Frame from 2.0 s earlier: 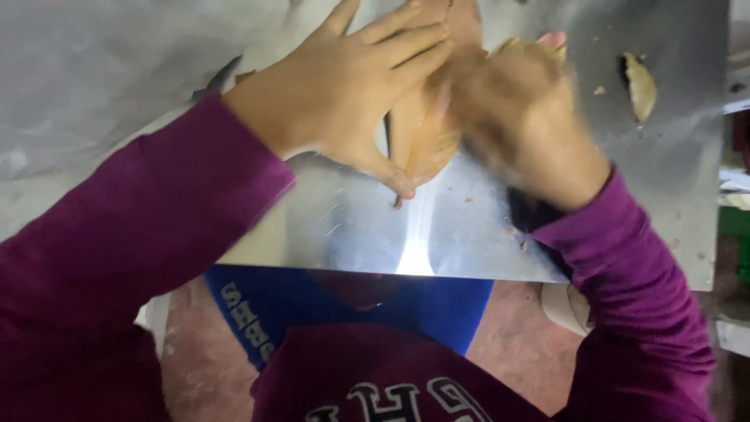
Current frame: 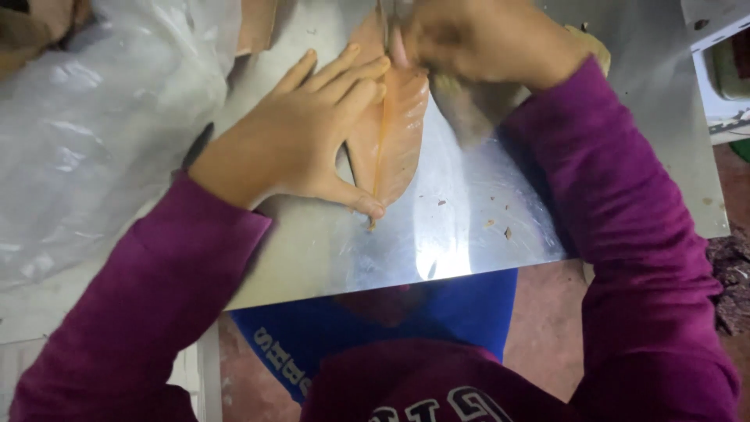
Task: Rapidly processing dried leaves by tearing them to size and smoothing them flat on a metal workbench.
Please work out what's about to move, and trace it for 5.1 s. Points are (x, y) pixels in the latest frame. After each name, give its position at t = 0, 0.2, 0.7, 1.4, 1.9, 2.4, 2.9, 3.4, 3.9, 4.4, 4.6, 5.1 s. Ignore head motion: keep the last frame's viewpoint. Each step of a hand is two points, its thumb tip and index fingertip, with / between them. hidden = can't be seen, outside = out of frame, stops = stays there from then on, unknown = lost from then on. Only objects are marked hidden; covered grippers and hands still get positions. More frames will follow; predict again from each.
orange-brown dried leaf: (389, 117) (390, 113) (393, 113) (389, 120) (401, 113) (418, 118) (378, 104) (371, 103) (381, 92) (385, 90) (379, 98) (388, 98)
yellow and pink wiping rag: (480, 94) (469, 87) (473, 85) (467, 104) (487, 66) (519, 53) (552, 67) (535, 86) (529, 80) (495, 91) (507, 90) (495, 92)
left hand: (374, 224)/(381, 86) (375, 225)/(384, 84) (379, 226)/(381, 99) (380, 222)/(385, 90) (371, 209)/(396, 94) (323, 114)/(364, 143) (394, 109)/(357, 98) (368, 101)/(368, 90) (398, 197)/(370, 116) (397, 208)/(374, 69) (399, 207)/(374, 71) (397, 217)/(376, 72)
right hand: (412, 49)/(418, 51) (414, 31)/(405, 37) (418, 30)/(418, 24) (404, 75)/(406, 71) (462, 31)/(484, 14) (491, 31)/(478, 25) (426, 122)/(438, 130) (393, 111)/(397, 107) (399, 129)/(398, 124) (387, 176)/(387, 175) (381, 138)/(392, 142) (401, 173)/(399, 174)

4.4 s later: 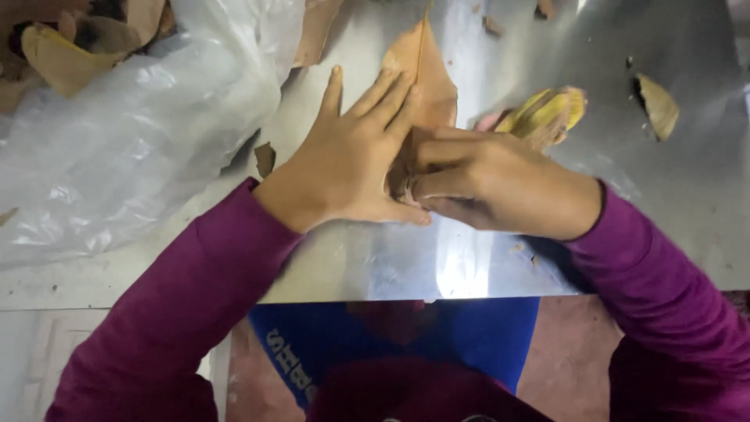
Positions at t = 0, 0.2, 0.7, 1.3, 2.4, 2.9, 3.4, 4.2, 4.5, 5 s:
orange-brown dried leaf: (424, 111) (417, 118) (426, 119) (422, 122) stops
yellow and pink wiping rag: (533, 121) (546, 120) (533, 122) (535, 121) (577, 127) (577, 125) (523, 128) (507, 135) (498, 113) (512, 140)
left hand: (424, 225)/(415, 92) (426, 225)/(415, 94) (423, 234)/(417, 94) (426, 236)/(415, 93) (425, 233)/(417, 96) (421, 233)/(425, 93) (416, 235)/(421, 95) (415, 237)/(438, 110) stops
right hand: (418, 193)/(419, 192) (416, 156)/(426, 161) (433, 191)/(431, 192) (439, 177)/(436, 181) (446, 92)/(455, 105) (435, 129)/(439, 130) (450, 66)/(440, 71) (448, 105)/(444, 107) (458, 53)/(458, 59) (450, 110)/(448, 116)

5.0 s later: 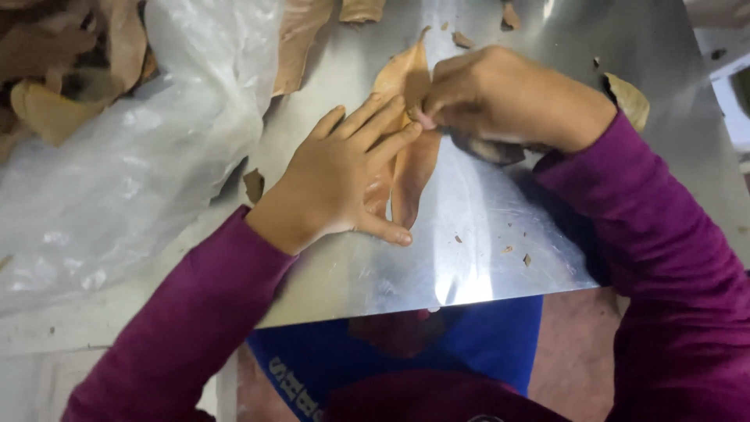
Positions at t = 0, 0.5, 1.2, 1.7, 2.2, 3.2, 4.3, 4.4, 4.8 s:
yellow and pink wiping rag: (492, 141) (512, 130) (498, 150) (497, 117) (498, 119) (499, 125) (474, 135) (473, 135) (482, 127)
pale tan dried leaf: hidden hidden hidden hidden hidden (430, 30) (426, 106) stops
left hand: (409, 241)/(417, 118) (410, 248)/(438, 141) (410, 253)/(436, 147) (401, 255)/(431, 149) (388, 236)/(432, 143) (373, 55)/(406, 18) (433, 157)/(408, 112) (432, 157)/(408, 110) (422, 162)/(403, 114)
right hand: (430, 118)/(428, 124) (433, 113)/(435, 112) (442, 114)/(441, 115) (430, 75)/(431, 76) unknown

